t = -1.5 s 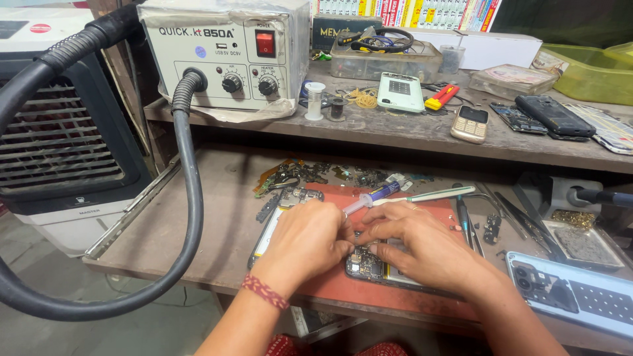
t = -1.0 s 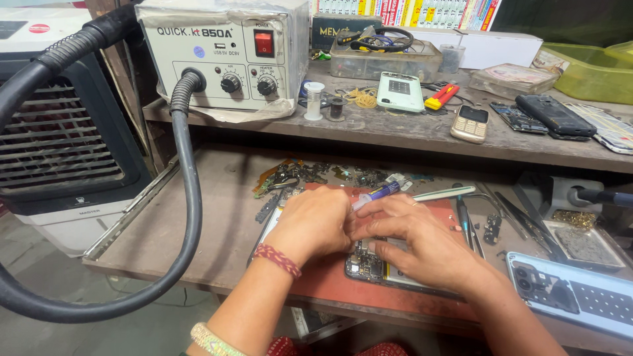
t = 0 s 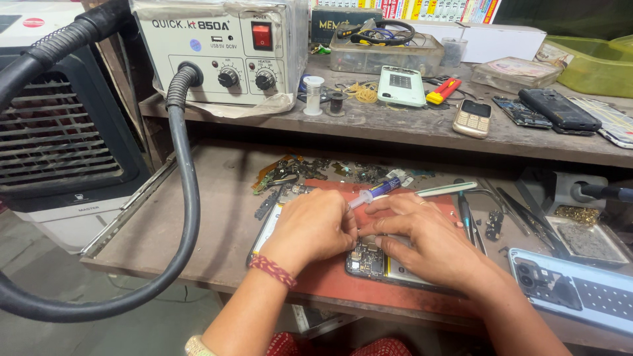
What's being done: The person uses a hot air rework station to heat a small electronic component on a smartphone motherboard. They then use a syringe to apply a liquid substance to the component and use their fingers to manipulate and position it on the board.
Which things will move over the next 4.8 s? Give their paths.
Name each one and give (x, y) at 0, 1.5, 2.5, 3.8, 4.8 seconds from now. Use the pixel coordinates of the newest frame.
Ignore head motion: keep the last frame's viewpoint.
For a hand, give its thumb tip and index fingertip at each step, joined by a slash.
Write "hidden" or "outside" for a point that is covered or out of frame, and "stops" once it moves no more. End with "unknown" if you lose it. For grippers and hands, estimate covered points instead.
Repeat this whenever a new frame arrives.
left hand: (345, 240)/(347, 240) (330, 266)/(353, 252) (322, 253)/(348, 241) (374, 286)/(358, 248) (351, 230)/(356, 215)
right hand: (381, 248)/(360, 234) (403, 246)/(367, 240) (402, 245)/(371, 235) (417, 253)/(365, 238) (419, 245)/(382, 233)

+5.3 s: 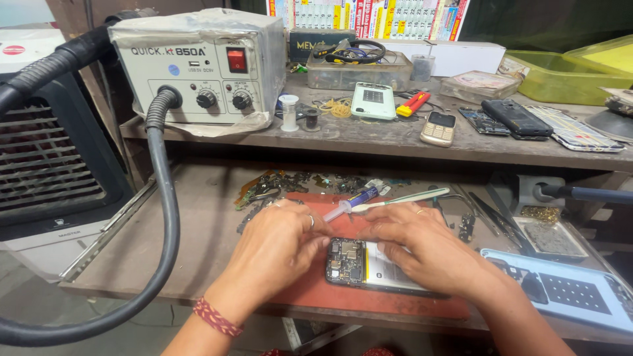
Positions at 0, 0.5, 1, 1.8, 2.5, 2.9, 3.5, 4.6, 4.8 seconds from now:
small black camera module: hidden hidden (430, 228) (430, 228) (428, 226) (402, 220) (351, 229) (346, 251) (347, 267)
left hand: (322, 244)/(326, 234) (333, 291)/(346, 230) (352, 283)/(362, 226) (379, 257)/(388, 227) (358, 218)/(363, 204) (349, 219)/(353, 209) (343, 239)/(343, 224) (337, 233)/(335, 237) (335, 232)/(335, 234)
right hand: (384, 251)/(363, 235) (422, 234)/(395, 221) (426, 244)/(406, 214) (454, 227)/(430, 202) (432, 233)/(427, 222) (407, 224)/(404, 214) (358, 232)/(353, 223) (357, 255)/(347, 244) (357, 271)/(347, 262)

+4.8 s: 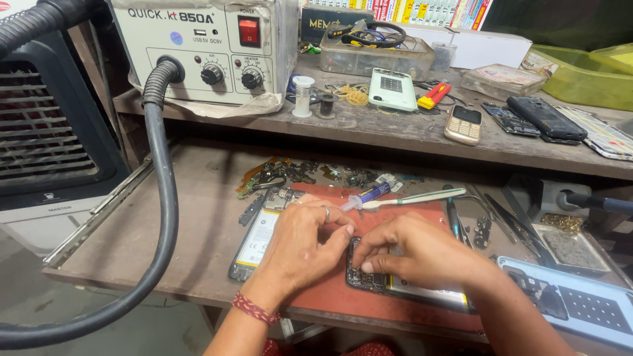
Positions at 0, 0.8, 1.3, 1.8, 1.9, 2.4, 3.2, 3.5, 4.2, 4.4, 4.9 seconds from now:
left hand: (347, 230)/(346, 231) (347, 232)/(349, 229) (344, 246)/(349, 237) (342, 272)/(339, 266) (339, 278)/(340, 271) (333, 281)/(331, 286) (310, 278)/(339, 271) (328, 285)/(336, 285) (306, 278)/(347, 278) (314, 282)/(352, 283) (352, 296)/(340, 294)
right hand: (368, 273)/(356, 261) (361, 276)/(351, 266) (363, 281)/(351, 270) (362, 281)/(354, 266) (361, 278)/(352, 265) (363, 278)/(357, 268) (369, 272)/(359, 263) (375, 281)/(356, 274) (374, 268)/(358, 262) (375, 276)/(357, 269) (384, 276)/(361, 263)

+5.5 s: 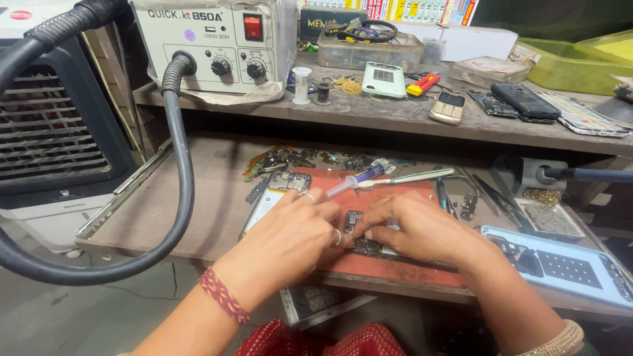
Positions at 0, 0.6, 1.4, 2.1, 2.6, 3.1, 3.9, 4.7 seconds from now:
small black camera module: hidden hidden hidden hidden (397, 211) (397, 211) (419, 199) (377, 189)
left hand: (329, 244)/(344, 246) (328, 245)/(327, 252) (336, 252)/(324, 248) (318, 233)/(348, 228) (338, 202)/(354, 195) (375, 181)/(394, 180) (383, 178)/(393, 178) (358, 194)/(366, 182)
right hand: (371, 238)/(354, 233) (372, 242)/(359, 232) (364, 243)/(358, 232) (370, 234)/(355, 223) (427, 205)/(419, 196) (446, 200)/(435, 194) (431, 197)/(421, 196) (387, 191)/(377, 184)

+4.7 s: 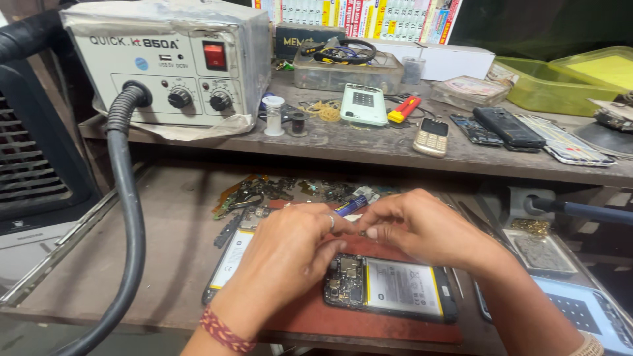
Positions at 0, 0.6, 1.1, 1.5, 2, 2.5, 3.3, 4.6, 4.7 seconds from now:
small black camera module: (362, 233) (346, 248) (345, 247) (344, 252) (343, 252) (344, 250) (334, 246) (330, 263) (331, 264)
left hand: (341, 246)/(350, 231) (337, 258)/(343, 242) (336, 254)/(334, 243) (335, 256)/(335, 246) (332, 264)/(332, 254) (329, 257)/(333, 248) (325, 245)/(320, 245) (321, 258)/(319, 265) (322, 260)/(318, 264)
right hand: (373, 237)/(361, 227) (353, 248)/(350, 244) (353, 247)/(348, 246) (350, 257)/(340, 244) (347, 256)/(342, 249) (350, 252)/(341, 244) (339, 249)/(335, 236) (339, 265)/(335, 256) (339, 264)/(334, 256)

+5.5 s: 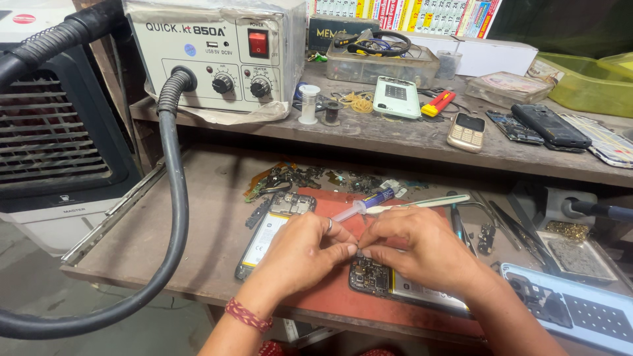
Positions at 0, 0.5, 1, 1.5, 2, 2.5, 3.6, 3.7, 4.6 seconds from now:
left hand: (352, 251)/(349, 245) (347, 255)/(348, 246) (348, 248)/(345, 249) (349, 260)/(346, 253) (351, 260)/(348, 254) (346, 255)/(343, 261) (333, 261)/(350, 257) (332, 261)/(352, 258) (286, 218)/(302, 209)
right hand: (369, 255)/(366, 247) (373, 257)/(366, 244) (371, 256)/(365, 245) (371, 254)/(365, 244) (376, 263)/(367, 251) (379, 266)/(370, 258) (371, 266)/(361, 254) stops

